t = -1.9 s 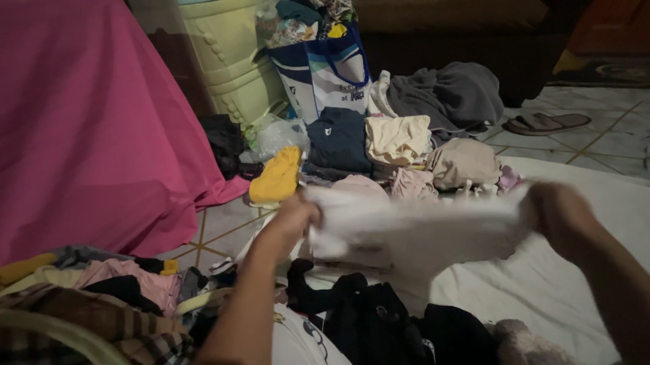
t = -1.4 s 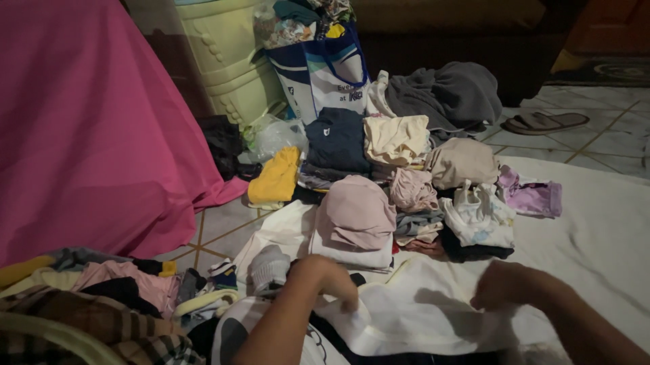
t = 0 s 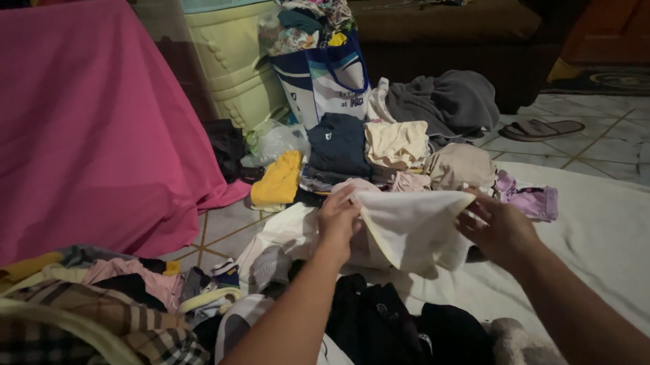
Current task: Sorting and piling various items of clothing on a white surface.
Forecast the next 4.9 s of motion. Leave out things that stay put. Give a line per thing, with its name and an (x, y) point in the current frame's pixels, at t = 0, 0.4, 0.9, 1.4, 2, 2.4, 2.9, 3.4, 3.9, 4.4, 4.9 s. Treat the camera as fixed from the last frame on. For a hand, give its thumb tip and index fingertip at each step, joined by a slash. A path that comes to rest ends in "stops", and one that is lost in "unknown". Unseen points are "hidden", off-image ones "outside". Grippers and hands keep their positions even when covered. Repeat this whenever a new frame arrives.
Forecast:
white cloth with yellow trim: (411, 228) (418, 221) (422, 215) (407, 205) (376, 239) (292, 224) (301, 226) (341, 181) hidden hidden hidden
pale pink bra: (355, 187) (355, 187) (355, 187) (355, 187) (355, 187) (328, 187) (334, 188) (381, 138) (334, 192) (338, 216) (338, 216)
black sock with logo: (350, 306) (350, 306) (350, 306) (350, 306) (350, 306) (350, 306) (350, 306) (350, 306) (350, 306) (350, 306) (359, 285)
black sock with logo: (388, 319) (388, 319) (388, 319) (388, 319) (388, 319) (388, 319) (388, 319) (388, 319) (388, 319) (388, 319) (393, 266)
left hand: (360, 206)/(352, 191) (368, 192)/(357, 184) (378, 172)/(368, 178) (426, 232)/(417, 205) (373, 221)/(375, 220) (285, 210)/(286, 195) (291, 211)/(273, 194) (333, 169)/(325, 145) (319, 212)/(319, 206) (338, 267)/(333, 272) (360, 261)/(358, 268)
right hand: (479, 199)/(466, 191) (470, 185)/(478, 178) (459, 170)/(463, 171) (417, 203)/(413, 199) (403, 191)/(396, 189) (337, 236)/(328, 198) (352, 232)/(343, 199) (395, 157)/(410, 129) (348, 216)/(336, 186) (380, 247)/(375, 247) (393, 234)/(383, 225)

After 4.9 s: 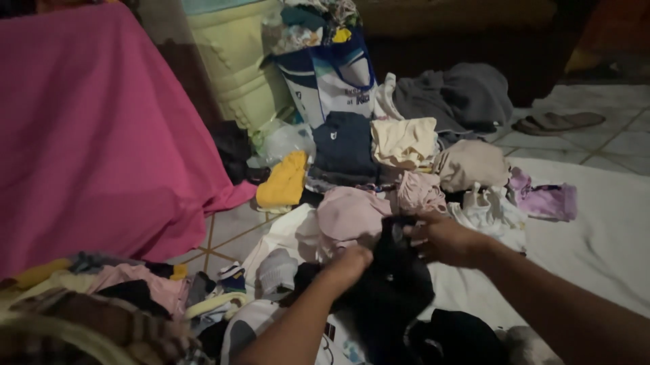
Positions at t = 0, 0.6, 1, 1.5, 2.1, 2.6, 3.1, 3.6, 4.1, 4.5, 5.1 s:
black sock with logo: (371, 284) (363, 249) (379, 252) (389, 261) (392, 265) (400, 260) (411, 263) (418, 264) (413, 246) (415, 248) (410, 251)
black sock with logo: (404, 266) (446, 243) (439, 247) (443, 250) (438, 251) (425, 251) (420, 256) (427, 252) (426, 240) (421, 247) (416, 250)
left hand: (371, 260)/(369, 267) (343, 215)/(341, 209) (363, 216)/(371, 209) (369, 226)/(376, 216) (379, 234)/(386, 229) (388, 239)/(394, 218) (409, 229)/(409, 222) (422, 228)/(409, 232) (397, 226)/(394, 212) (403, 209)/(408, 207) (379, 207)/(396, 202)
right hand: (405, 233)/(394, 223) (466, 210)/(451, 199) (457, 211)/(443, 217) (465, 216)/(447, 224) (451, 221)/(443, 224) (449, 222)/(435, 220) (429, 233)/(419, 226) (435, 225)/(431, 216) (442, 230)/(441, 208) (434, 230)/(432, 210) (426, 247)/(398, 257)

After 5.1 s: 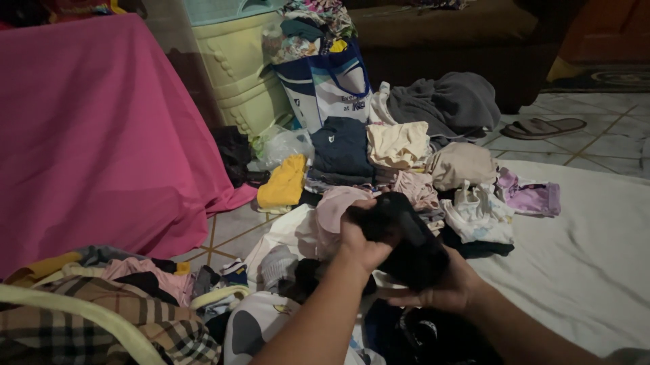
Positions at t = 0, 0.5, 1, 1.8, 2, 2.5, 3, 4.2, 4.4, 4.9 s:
black sock with logo: (401, 243) (399, 245) (396, 239) (399, 237) (401, 237) (395, 230) (404, 238) (398, 244) (386, 251) (397, 249)
black sock with logo: (406, 243) (406, 245) (402, 239) (402, 237) (403, 237) (397, 230) (404, 238) (398, 244) (386, 251) (397, 249)
left hand: (372, 203)/(387, 198) (356, 226)/(364, 218) (385, 223)/(393, 226) (386, 219)/(387, 221) (393, 217)/(394, 220) (379, 232)/(384, 224) (381, 226)/(384, 227) (371, 231)/(379, 238) (360, 224)/(366, 227) (379, 214)/(386, 219)
right hand: (415, 239)/(390, 250) (435, 247)/(436, 246) (417, 227)/(408, 223) (408, 233)/(417, 221) (409, 235)/(420, 213) (388, 229)/(384, 221) (411, 229)/(411, 226) (407, 237)/(402, 233) (397, 239)/(386, 240) (403, 211)/(386, 237)

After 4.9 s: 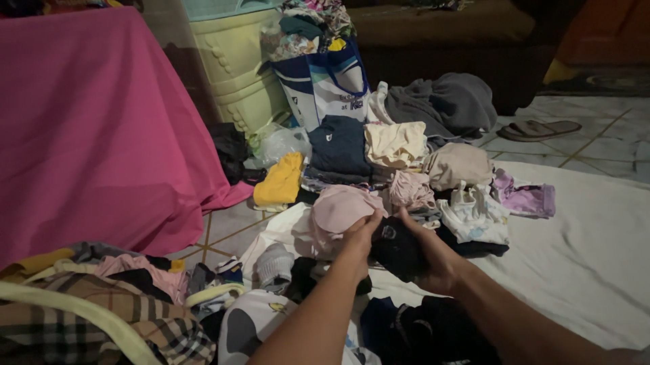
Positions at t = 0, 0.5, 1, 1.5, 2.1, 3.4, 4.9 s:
black sock with logo: (396, 247) (391, 245) (395, 241) (395, 243) (407, 248) (405, 258) hidden
black sock with logo: (396, 247) (391, 245) (395, 241) (395, 243) (407, 248) (405, 258) hidden
light grey socks: (274, 265) (274, 265) (274, 265) (274, 265) (274, 265) (271, 263) (388, 232)
left hand: (379, 212)/(385, 217) (362, 208)/(380, 226) (388, 223)/(390, 233) (397, 229)/(395, 231) (401, 250)/(397, 232) (293, 277)/(284, 260) (378, 196)/(376, 212)
right hand: (403, 209)/(386, 235) (410, 231)/(392, 233) (409, 237)/(400, 232) (404, 248)/(404, 245) (410, 256)/(415, 253) (416, 271)/(411, 263) (408, 228)/(394, 241)

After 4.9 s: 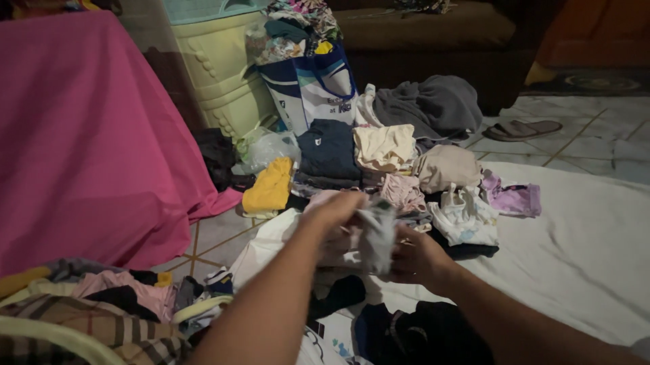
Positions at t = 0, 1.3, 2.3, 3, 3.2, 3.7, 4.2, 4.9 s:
light grey socks: (377, 235) (431, 271) hidden (434, 280) stops
black FINETOO underwear: (432, 333) (432, 333) (399, 256) (381, 270) (404, 255) (411, 257) (406, 255) (384, 247)
left hand: (367, 199)/(365, 215) (412, 316)/(407, 310) (384, 228)/(383, 215) (369, 221)/(366, 190) (335, 205)/(334, 207) (356, 216)/(352, 215) (368, 203)/(365, 219) (379, 197)/(376, 205)
right hand: (397, 230)/(384, 243) (447, 262)/(445, 259) (416, 196)/(407, 208) (410, 232)/(411, 229) (462, 207)/(470, 205) (471, 210)/(482, 228) (468, 210)/(469, 220) (429, 203)/(418, 174)

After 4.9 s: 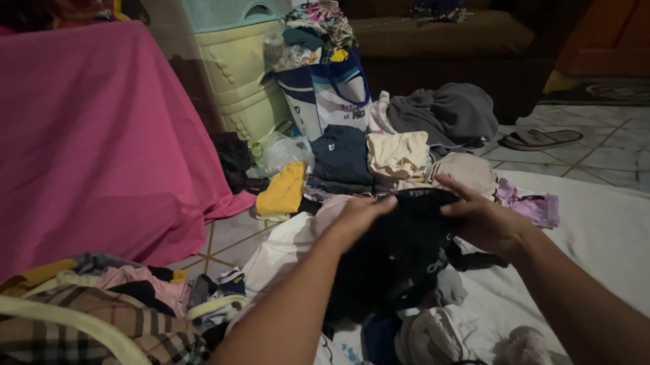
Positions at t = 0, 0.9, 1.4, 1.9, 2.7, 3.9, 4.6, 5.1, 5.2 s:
black FINETOO underwear: (398, 251) (422, 231) (426, 277) (422, 248) (409, 214) (433, 208) (438, 272) (427, 296) (429, 296)
left hand: (393, 202)/(389, 209) (361, 184)/(378, 199) (376, 270)/(359, 246) (360, 238)/(352, 216) (354, 200)/(328, 189) (326, 150)/(337, 163) (365, 280)/(372, 270) (356, 282)/(348, 276) (358, 284)/(349, 275)
right hand: (444, 210)/(433, 179) (451, 168)/(433, 184) (457, 241)/(464, 235) (486, 183)/(479, 196) (480, 149)/(470, 162) (518, 123)/(524, 137) (534, 169)/(531, 175) (495, 238)/(496, 239) (489, 247)/(492, 235)

